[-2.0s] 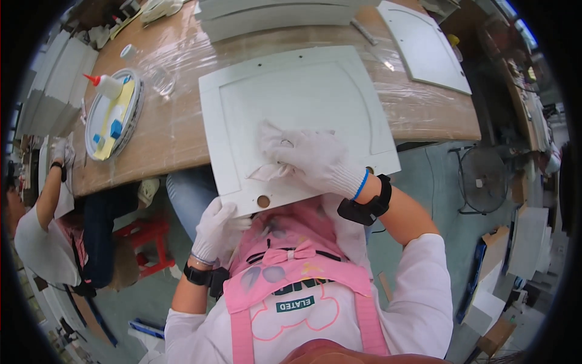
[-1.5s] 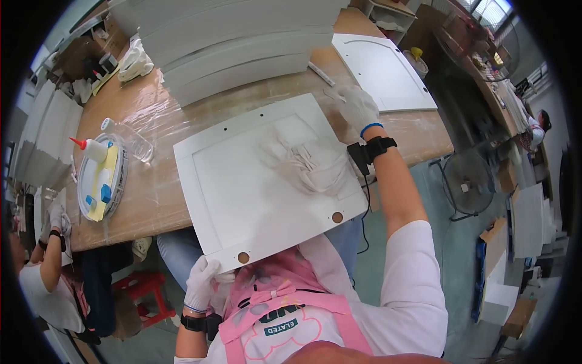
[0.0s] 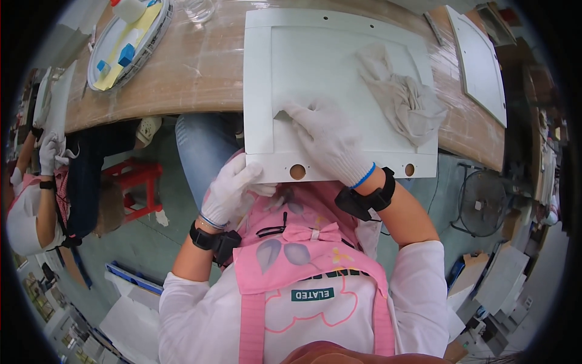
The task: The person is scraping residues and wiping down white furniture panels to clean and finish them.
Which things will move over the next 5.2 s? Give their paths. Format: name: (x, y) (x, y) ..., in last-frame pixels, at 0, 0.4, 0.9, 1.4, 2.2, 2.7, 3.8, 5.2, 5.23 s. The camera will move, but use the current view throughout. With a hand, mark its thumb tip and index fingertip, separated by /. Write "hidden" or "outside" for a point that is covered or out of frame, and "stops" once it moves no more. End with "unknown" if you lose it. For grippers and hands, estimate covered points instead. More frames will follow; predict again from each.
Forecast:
thin metal scraper blade: (284, 116) (285, 113) (284, 116) (284, 119) (285, 118) (285, 121) (296, 124) (319, 141) (334, 137)
left hand: (257, 163)/(268, 160) (255, 163)/(266, 158) (254, 162)/(266, 158) (254, 161)/(265, 157) (253, 163)/(263, 156) (253, 162)/(263, 157) (255, 164)/(263, 160) (243, 160)/(251, 157) (244, 160)/(251, 156)
right hand: (302, 123)/(288, 107) (301, 124)/(287, 108) (303, 126)/(287, 109) (303, 127)/(288, 110) (302, 130)/(289, 113) (299, 141)/(288, 119) (311, 146)/(296, 120) (330, 155)/(317, 136) (345, 151)/(336, 134)

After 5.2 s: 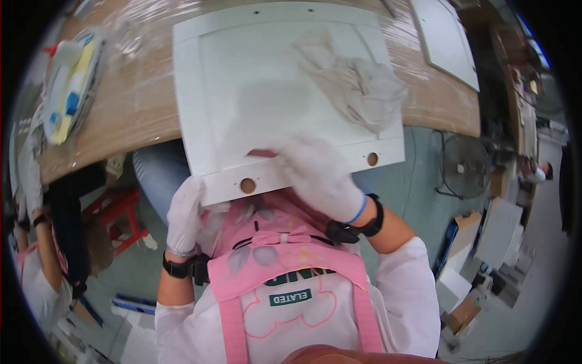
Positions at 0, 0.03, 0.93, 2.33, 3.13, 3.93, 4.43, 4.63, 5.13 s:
white cabinet door panel: (286, 96) (288, 95) (268, 94) stops
off-white wiping cloth: (355, 84) (355, 84) (355, 84) (341, 81) (352, 83) (348, 78) (337, 90) (340, 93) (344, 86)
thin metal scraper blade: (262, 153) (278, 145) (410, 60) (413, 64) stops
blue-wrapped wax filler block: (72, 103) (72, 103) (72, 103) (68, 98) (67, 124) (119, 182) (107, 207) (106, 208) (122, 190)
left hand: (196, 185)/(206, 178) (197, 185)/(205, 177) (75, 112)/(60, 123) (69, 96)/(66, 94) (57, 139)/(58, 124) (109, 196)/(111, 171) (97, 219)/(98, 197) (97, 220)/(99, 198) (111, 201)/(113, 182)
right hand: (278, 163)/(261, 147) (295, 156)/(280, 140) (415, 58)/(422, 53) (366, 90)/(366, 65) (362, 73)/(361, 55) (355, 60)/(355, 41) (328, 65)/(328, 34) (328, 70)/(328, 36) (326, 72)/(323, 41)

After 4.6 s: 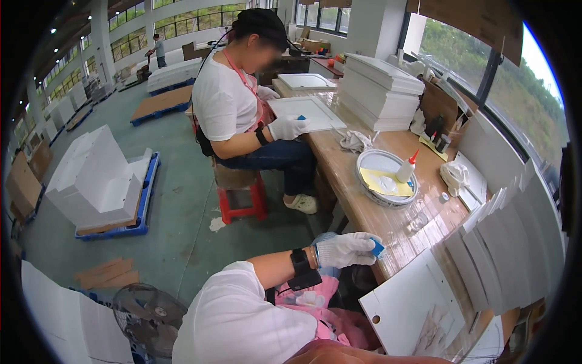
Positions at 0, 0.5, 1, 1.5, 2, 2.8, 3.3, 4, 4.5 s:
blue-wrapped wax filler block: (376, 248) (373, 253) (368, 260) (357, 276) (364, 280) (366, 283) stops
left hand: (372, 241)/(380, 242) (368, 245)/(375, 246) (359, 250)/(369, 252) (358, 269)/(362, 265) (360, 284)/(371, 270) (359, 286)/(376, 276) (362, 286)/(380, 278) stops
right hand: (433, 325)/(446, 315) (427, 328)/(440, 317) (418, 344)/(435, 330) (418, 345)/(434, 333) stops

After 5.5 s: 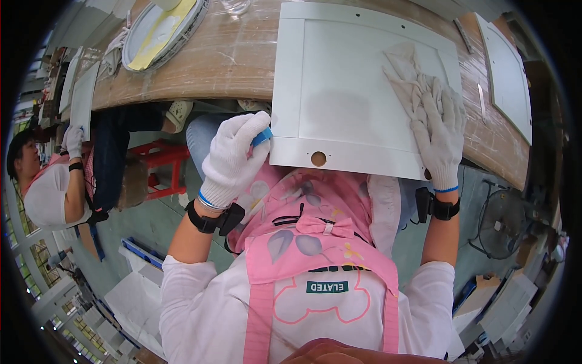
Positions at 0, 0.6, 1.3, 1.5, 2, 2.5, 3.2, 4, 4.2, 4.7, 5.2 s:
off-white wiping cloth: (411, 84) (411, 83) (413, 85) (413, 82) (431, 108) (427, 82) (417, 85) (511, 139) (504, 159) (407, 111) (396, 106)
blue-wrapped wax filler block: hidden (259, 134) (260, 135) (257, 127) (213, 136) (191, 134) (236, 127) (217, 119) (224, 108) (216, 110) (205, 75)
right hand: (419, 120)/(427, 92) (419, 120)/(428, 92) (419, 123)/(429, 95) (419, 118)/(428, 90) (421, 122)/(429, 98) (424, 120)/(425, 90) (423, 118)/(428, 93) (517, 161)/(523, 143) (515, 178)/(521, 164) (435, 139)/(436, 116) (405, 137)/(402, 115)

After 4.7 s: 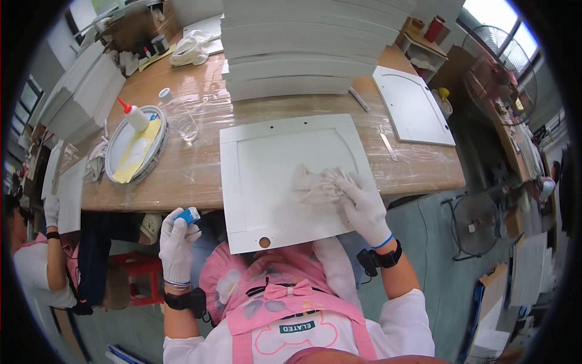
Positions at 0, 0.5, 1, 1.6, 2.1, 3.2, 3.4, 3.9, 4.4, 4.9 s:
off-white wiping cloth: (320, 186) (314, 185) (310, 186) (308, 188) (299, 187) (309, 189) stops
blue-wrapped wax filler block: (187, 217) (175, 192) (134, 157) (139, 161) (138, 157) (368, 121) (366, 115) (363, 115) (351, 111) (350, 110)
left hand: (177, 218)/(179, 208) (172, 197)/(167, 189) (139, 158)/(131, 159) (154, 181)/(151, 187) (146, 156)/(134, 160) (230, 188)/(223, 166) (234, 204)/(224, 176) (228, 216)/(224, 187) unknown
right hand: (347, 195)/(340, 179) (327, 205)/(318, 190) (323, 203)/(316, 186) (318, 203)/(312, 189) (316, 204)/(307, 185) (373, 117)/(364, 112) (374, 110)/(370, 107) (369, 110)/(365, 106) (355, 111)/(353, 97) (352, 112)/(349, 98)

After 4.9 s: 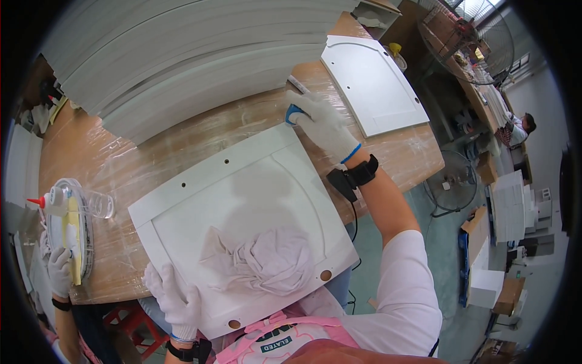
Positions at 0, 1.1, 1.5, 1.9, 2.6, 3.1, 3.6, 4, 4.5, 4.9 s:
white cabinet door panel: (242, 228) (243, 228) (243, 228) (243, 228) (243, 228) (243, 228) (244, 227) (238, 237) (234, 243) (234, 243)
off-white wiping cloth: (261, 260) (261, 260) (261, 260) (261, 260) (261, 260) (261, 260) (261, 260) (261, 260) (261, 260) (242, 264)
blue-wrapped wax filler block: (294, 114) (293, 114) (291, 115) (292, 115) (294, 116) (294, 115) (300, 111) (293, 184) (195, 317) (88, 262)
right hand: (297, 115)/(289, 95) (296, 120)/(285, 100) (294, 120)/(285, 102) (298, 121)/(286, 103) (297, 121)/(286, 102) (297, 121)/(287, 102) (301, 117)/(295, 95) (304, 168)/(274, 179) (196, 311)/(192, 324) (242, 299)/(225, 279)

